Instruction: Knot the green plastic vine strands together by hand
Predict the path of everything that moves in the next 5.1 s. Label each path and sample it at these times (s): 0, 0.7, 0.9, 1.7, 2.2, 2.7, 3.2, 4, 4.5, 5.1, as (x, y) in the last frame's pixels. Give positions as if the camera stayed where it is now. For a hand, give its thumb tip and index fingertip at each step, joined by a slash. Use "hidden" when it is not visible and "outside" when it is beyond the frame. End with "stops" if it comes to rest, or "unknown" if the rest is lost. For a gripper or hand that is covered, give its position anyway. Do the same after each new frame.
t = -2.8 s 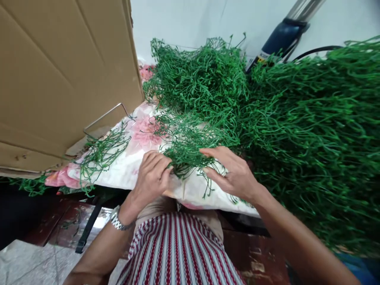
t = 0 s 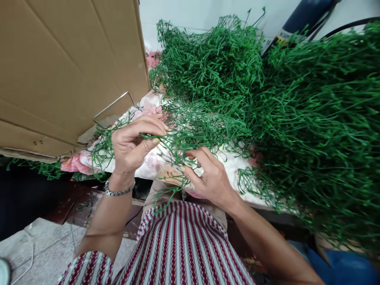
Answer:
bunch of green plastic vine strands: (171, 150) (170, 166) (163, 176) (173, 178) (185, 182) (190, 184) (187, 186) (195, 196) (197, 211) (196, 193)
left hand: (162, 140)/(166, 136) (161, 153)/(159, 149) (156, 159)/(149, 153) (160, 181)/(164, 177) (173, 182)/(179, 174) (181, 178)/(189, 177) (178, 177)/(185, 175) (194, 190)/(193, 196) (193, 210)/(180, 217) (192, 188)/(192, 190)
right hand: (184, 166)/(183, 159) (183, 176)/(179, 173) (177, 182)/(171, 177) (205, 168)/(198, 150) (208, 176)/(200, 171) (198, 184)/(193, 164) (212, 170)/(206, 164) (200, 190)/(197, 188) (201, 212)/(207, 213) (208, 186)/(201, 179)

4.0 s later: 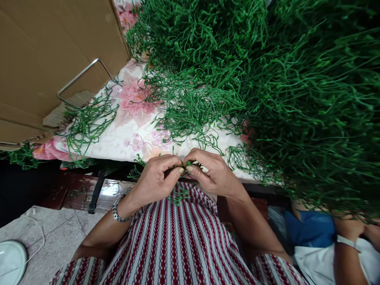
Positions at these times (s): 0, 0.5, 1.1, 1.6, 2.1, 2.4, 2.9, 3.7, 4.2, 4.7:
bunch of green plastic vine strands: (182, 174) (184, 189) (182, 171) (181, 178) (183, 194) (179, 213) (186, 176) (158, 178) (171, 175) (175, 176)
left hand: (181, 169)/(180, 174) (180, 188)/(166, 196) (179, 167)/(179, 169) (181, 175)/(179, 176) (183, 192)/(170, 192) (178, 206)/(164, 202) (186, 174)/(178, 181) (156, 153)/(155, 162) (170, 154)/(166, 161) (171, 169)/(172, 166)
right hand: (187, 168)/(184, 166) (188, 190)/(194, 190) (195, 163)/(188, 157) (182, 178)/(184, 178) (187, 196)/(195, 197) (199, 212)/(210, 212) (191, 173)/(188, 173) (182, 189)/(179, 191) (181, 183)/(178, 173) (180, 179)/(181, 178)

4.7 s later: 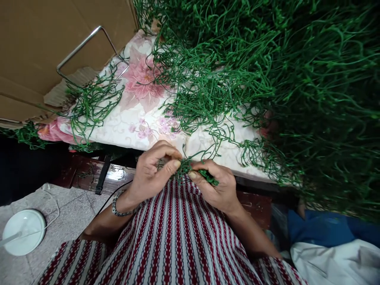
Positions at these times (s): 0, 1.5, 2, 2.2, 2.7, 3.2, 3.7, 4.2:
bunch of green plastic vine strands: (185, 169) (190, 176) (192, 215) (194, 223) (174, 170) (177, 169) (176, 173) (177, 191)
left hand: (182, 162)/(183, 158) (186, 175)/(187, 181) (181, 202)/(167, 212) (175, 208)/(163, 223) (178, 158)/(175, 166) (176, 158)/(174, 164) (178, 183)/(169, 180) (172, 195)/(159, 195)
right hand: (190, 173)/(191, 172) (184, 181)/(182, 172) (199, 206)/(197, 214) (208, 215)/(208, 227) (198, 182)/(195, 183) (171, 175)/(176, 175) (183, 176)/(178, 178) (188, 190)/(183, 196)

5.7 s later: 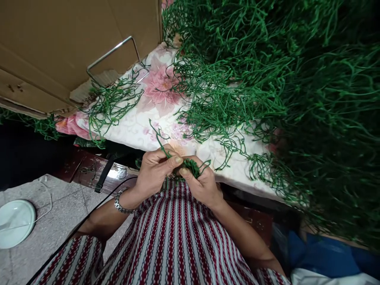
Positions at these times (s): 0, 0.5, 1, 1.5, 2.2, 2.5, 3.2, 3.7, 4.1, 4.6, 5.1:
bunch of green plastic vine strands: (181, 165) (168, 162) (165, 161) (159, 161) (174, 167) (179, 186) (171, 181) (158, 169) (163, 166) (166, 171) (163, 171)
left hand: (183, 157)/(182, 163) (165, 132)/(159, 139) (163, 132)/(162, 142) (152, 132)/(155, 141) (163, 144)/(168, 152) (177, 147)/(182, 158) (172, 185)/(173, 185) (161, 164)/(160, 166) (159, 164)/(158, 170) (158, 172)/(159, 176) (165, 173)/(163, 176)
right hand: (182, 167)/(181, 163) (191, 183)/(189, 185) (175, 167)/(167, 156) (192, 169)/(191, 166) (280, 180)/(291, 166) (175, 183)/(178, 156) (173, 147)/(169, 146) (172, 165)/(167, 163) (172, 173)/(168, 170) (166, 174)/(166, 169) (168, 173)/(162, 169)

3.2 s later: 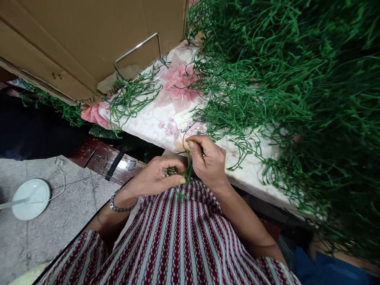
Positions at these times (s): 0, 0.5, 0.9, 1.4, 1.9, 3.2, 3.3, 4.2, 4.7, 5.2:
bunch of green plastic vine strands: (185, 174) (173, 161) (178, 159) (179, 165) (177, 164) (180, 168) (183, 168) (189, 173) (162, 179) (181, 160)
left hand: (186, 178)/(186, 178) (176, 158)/(175, 160) (174, 158)/(172, 163) (172, 165)/(173, 169) (179, 167)/(176, 169) (176, 168)/(179, 170) (177, 170)/(179, 172) (179, 175)/(174, 183) (161, 179)/(158, 188) (181, 159)/(180, 161)
right hand: (190, 142)/(186, 141) (187, 159)/(183, 156) (186, 167)/(183, 164) (180, 167)/(180, 163) (182, 167)/(177, 163) (182, 169)/(182, 168) (187, 169)/(184, 169) (198, 174)/(194, 180) (213, 202)/(216, 210) (178, 164)/(179, 154)

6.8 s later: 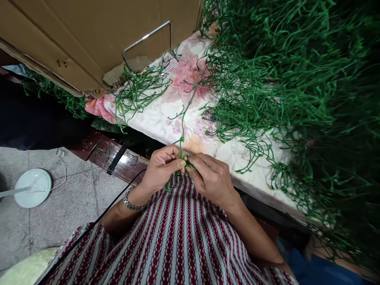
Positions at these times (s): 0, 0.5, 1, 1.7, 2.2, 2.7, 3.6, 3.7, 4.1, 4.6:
bunch of green plastic vine strands: (182, 164) (183, 182) (176, 179) (187, 157) (184, 159) (179, 170) (159, 158) (166, 159) (166, 162) (171, 158)
left hand: (189, 161)/(182, 161) (187, 174)/(184, 175) unknown
right hand: (188, 167)/(186, 164) (192, 182)/(194, 189) (204, 183)/(201, 187) (188, 169)/(188, 155) (185, 164)/(186, 165) (183, 176)/(190, 185) (211, 167)/(205, 168) (206, 163)/(200, 163) (166, 170)/(171, 168) (181, 166)/(180, 167)

